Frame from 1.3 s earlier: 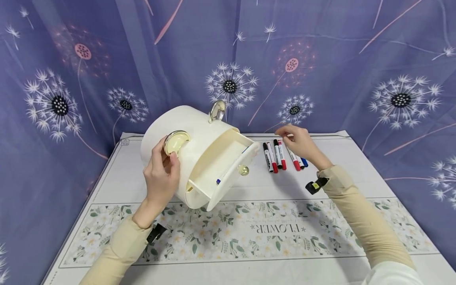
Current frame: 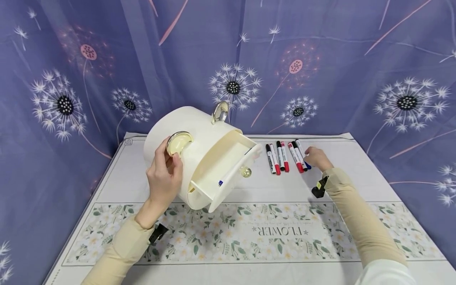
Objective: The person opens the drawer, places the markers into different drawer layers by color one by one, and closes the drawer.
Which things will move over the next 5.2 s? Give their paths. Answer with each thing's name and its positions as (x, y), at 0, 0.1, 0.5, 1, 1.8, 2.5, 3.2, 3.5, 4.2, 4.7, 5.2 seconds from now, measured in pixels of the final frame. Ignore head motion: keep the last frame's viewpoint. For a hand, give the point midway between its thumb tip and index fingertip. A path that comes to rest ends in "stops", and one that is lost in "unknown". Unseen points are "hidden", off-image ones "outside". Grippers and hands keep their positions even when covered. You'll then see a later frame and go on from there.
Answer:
white marker with blue cap: (302, 155) (302, 155) (302, 155) (303, 154) (304, 153) (304, 148) (302, 144) (300, 147) (299, 146) stops

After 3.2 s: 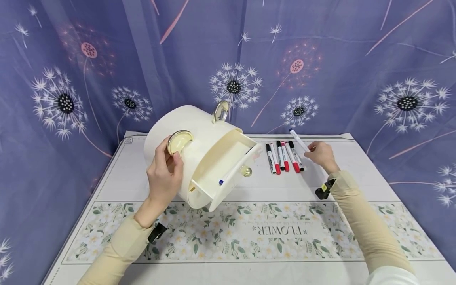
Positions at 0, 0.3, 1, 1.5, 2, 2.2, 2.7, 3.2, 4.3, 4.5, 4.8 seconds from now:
white marker with blue cap: (302, 144) (300, 147) (299, 146) (299, 144) (297, 143) (296, 142) (290, 138) (286, 137) (283, 134) (282, 134) (279, 133)
right hand: (310, 153) (308, 154) (307, 153) (307, 152) (307, 150) (307, 149) (301, 145) (297, 144) (294, 139) stops

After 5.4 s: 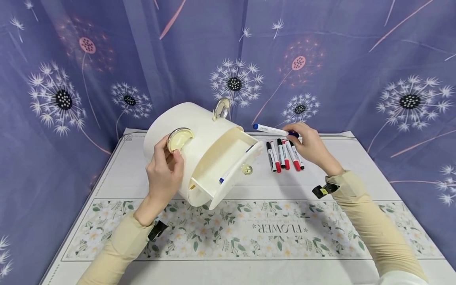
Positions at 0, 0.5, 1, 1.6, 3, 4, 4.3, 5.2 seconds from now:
white marker with blue cap: (275, 131) (269, 135) (259, 139) (250, 148) (230, 159) (227, 156) stops
right hand: (288, 133) (283, 133) (277, 132) (266, 136) (261, 141) (262, 143) (268, 137) (263, 158)

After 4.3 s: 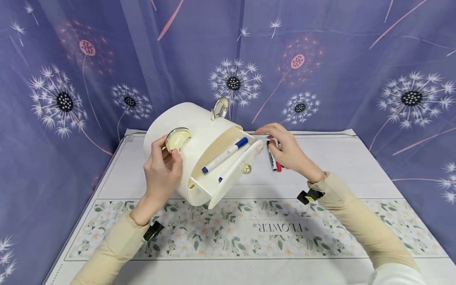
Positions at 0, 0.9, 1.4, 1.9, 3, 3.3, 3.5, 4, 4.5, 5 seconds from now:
white marker with blue cap: (234, 164) (234, 164) (234, 164) (234, 164) (230, 162) (229, 161) (228, 160) (228, 160) (226, 158) (225, 157)
right hand: (267, 136) (261, 157) (253, 166) (247, 170) (243, 169) (242, 168) (241, 167) (240, 167) (239, 166) (237, 165)

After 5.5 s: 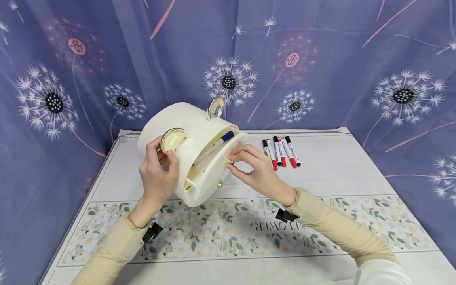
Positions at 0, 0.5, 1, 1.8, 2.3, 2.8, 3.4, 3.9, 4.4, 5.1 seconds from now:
cream arched drawer with gold knob: (214, 164) (213, 163) (212, 162) (212, 161) (211, 160) (210, 159) stops
right hand: (230, 164) (228, 163) (227, 162) (224, 160) (222, 159) (220, 157) (220, 156) (221, 155) (220, 155) (223, 166)

